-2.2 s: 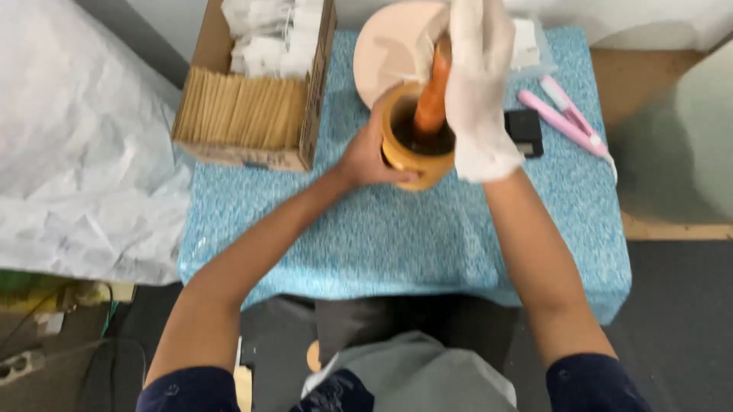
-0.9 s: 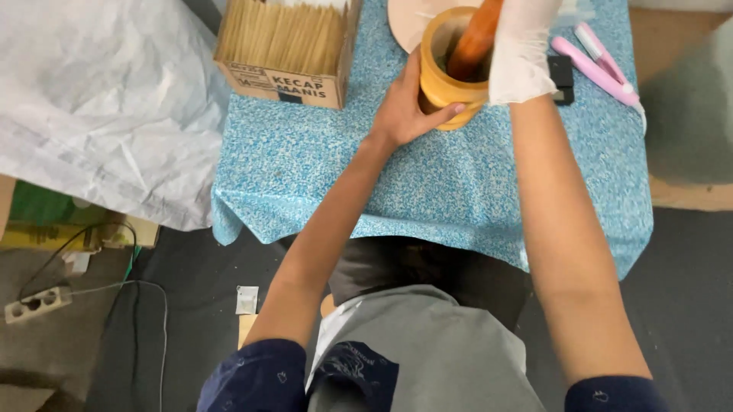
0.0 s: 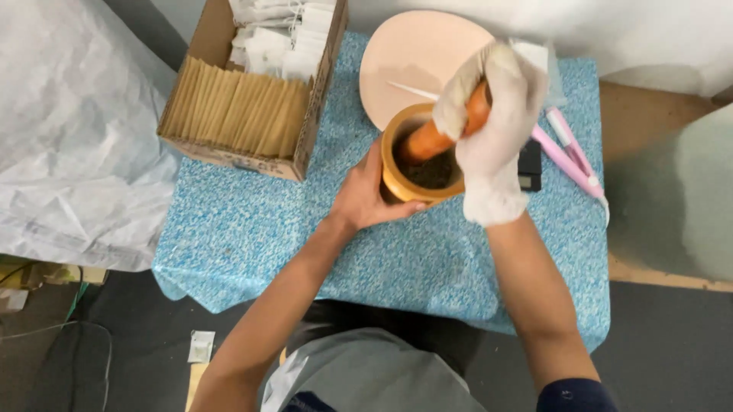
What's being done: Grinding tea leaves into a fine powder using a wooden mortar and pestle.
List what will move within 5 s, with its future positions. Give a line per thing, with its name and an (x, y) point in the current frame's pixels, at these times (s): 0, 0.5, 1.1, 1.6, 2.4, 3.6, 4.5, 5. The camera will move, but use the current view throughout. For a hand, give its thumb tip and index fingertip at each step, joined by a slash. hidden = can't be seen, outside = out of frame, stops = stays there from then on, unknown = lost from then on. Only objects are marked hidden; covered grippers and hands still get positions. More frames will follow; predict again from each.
wooden pestle: (447, 124) (499, 124) (469, 141) (475, 135) (470, 127) (451, 109) (446, 110) (458, 158)
left hand: (423, 204)/(392, 128) (433, 211)/(393, 106) (403, 190)/(412, 103) (408, 201)/(400, 97) (414, 208)/(399, 106) (413, 211)/(401, 109) (413, 203)/(401, 98) (429, 217)/(390, 126)
right hand: (488, 54)/(460, 103) (534, 74)/(532, 116) (494, 101)/(481, 139) (507, 80)/(492, 128) (491, 93)/(498, 134) (494, 26)/(458, 92) (446, 54)/(439, 124) (493, 101)/(452, 129)

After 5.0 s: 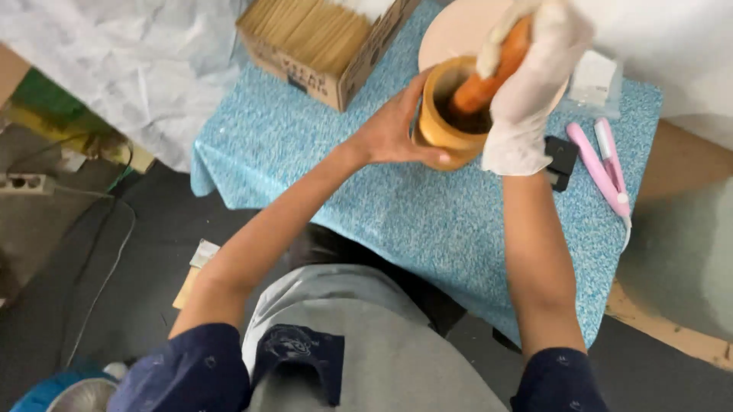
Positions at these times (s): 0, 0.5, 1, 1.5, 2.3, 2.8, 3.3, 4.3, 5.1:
wooden pestle: (493, 69) (490, 78) (509, 71) (508, 49) (498, 30) (515, 21) (511, 30) (494, 35) (490, 29)
wooden mortar: (460, 112) (463, 113) (463, 94) (466, 89) (468, 88) (471, 92) (472, 92) (467, 89) (468, 87)
left hand: (451, 161)/(442, 64) (466, 149)/(441, 67) (467, 28)/(499, 37) (444, 70)/(479, 44) (429, 88)/(472, 48) (412, 102)/(462, 39) (414, 103)/(465, 45) (434, 96)/(460, 45) (419, 105)/(469, 46)
right hand: (541, 3)/(495, 40) (529, 12)/(524, 51) outside/(535, 49) outside/(520, 27) outside/(512, 33) outside/(506, 35) outside/(514, 15) outside/(497, 32) outside/(480, 26)

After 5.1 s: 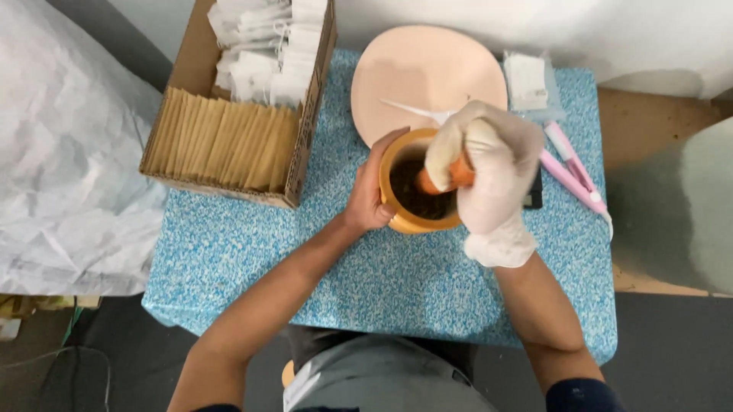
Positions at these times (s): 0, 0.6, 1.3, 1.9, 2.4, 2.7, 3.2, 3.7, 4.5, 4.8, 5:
wooden pestle: (447, 175) (449, 173) (454, 162) (455, 159) (441, 160) (448, 166) (434, 156) (452, 163) (446, 162) (446, 163) (453, 165)
right hand: (462, 123)/(434, 169) (477, 139)/(454, 174) (480, 92)/(446, 156) (507, 70)/(464, 140) (463, 82)/(443, 129) (499, 94)/(440, 151) (448, 85)/(420, 131) (490, 95)/(449, 157) (475, 96)/(433, 152) (465, 105)/(428, 155) (429, 119)/(420, 169)

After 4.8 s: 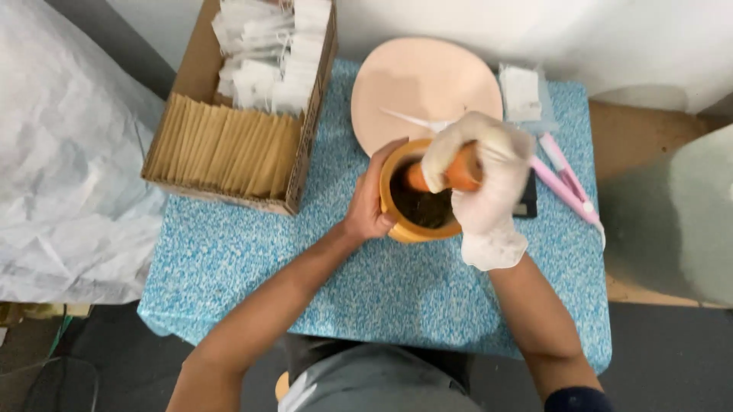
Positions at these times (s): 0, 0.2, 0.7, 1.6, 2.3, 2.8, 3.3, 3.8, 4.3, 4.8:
wooden pestle: (447, 172) (454, 174) (446, 174) (463, 183) (444, 171) (453, 164) (459, 181) (437, 175) (450, 182) (456, 175)
left hand: (383, 227)/(405, 138) (384, 227)/(405, 137) (386, 228)/(407, 142) (382, 227)/(405, 139) (385, 229)/(409, 141) (384, 141)/(422, 155) (378, 150)/(423, 163) (375, 148)/(421, 167) stops
right hand: (466, 117)/(429, 165) (432, 130)/(422, 177) (444, 120)/(417, 176) (467, 124)/(434, 188) (432, 122)/(421, 179) (453, 103)/(437, 178) (478, 101)/(420, 175) (484, 123)/(421, 191) (481, 136)/(426, 195) (465, 115)/(433, 185)

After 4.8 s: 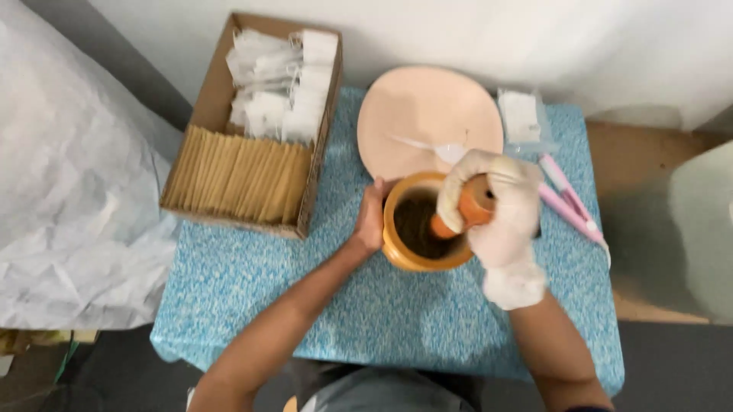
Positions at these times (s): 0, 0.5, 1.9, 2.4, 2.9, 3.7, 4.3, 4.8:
left hand: (380, 171)/(428, 189) (385, 172)/(430, 190) (382, 179)/(433, 198) (383, 178)/(428, 198) (393, 172)/(430, 174) (379, 178)/(425, 183) (380, 180)/(417, 208) (380, 176)/(425, 205)
right hand: (472, 153)/(442, 215) (480, 156)/(436, 218) (464, 160)/(453, 224) (490, 147)/(455, 223) (458, 151)/(429, 218) (477, 146)/(453, 221) (441, 167)/(428, 233) (472, 162)/(438, 231)

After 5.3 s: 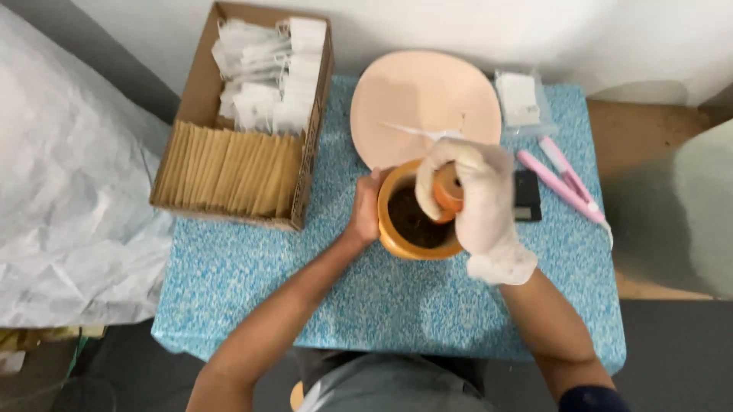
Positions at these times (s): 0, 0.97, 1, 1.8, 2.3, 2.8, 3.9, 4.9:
wooden pestle: (448, 192) (451, 196) (445, 189) (445, 206) (441, 184) (439, 185) (438, 186) (445, 217)
wooden mortar: (424, 211) (423, 211) (424, 210) (420, 204) (422, 205) (419, 196) (420, 205) (421, 205)
left hand: (377, 165)/(414, 194) (376, 165)/(415, 186) (375, 166)/(416, 186) (373, 154)/(418, 178) (373, 159)/(418, 176) (373, 151)/(416, 173) (378, 158)/(404, 190) (376, 155)/(410, 190)
right hand: (442, 136)/(425, 200) (453, 129)/(428, 200) (445, 130)/(424, 201) (484, 146)/(429, 220) (444, 132)/(414, 201) (445, 119)/(418, 198) (465, 134)/(412, 201) (440, 160)/(420, 232)

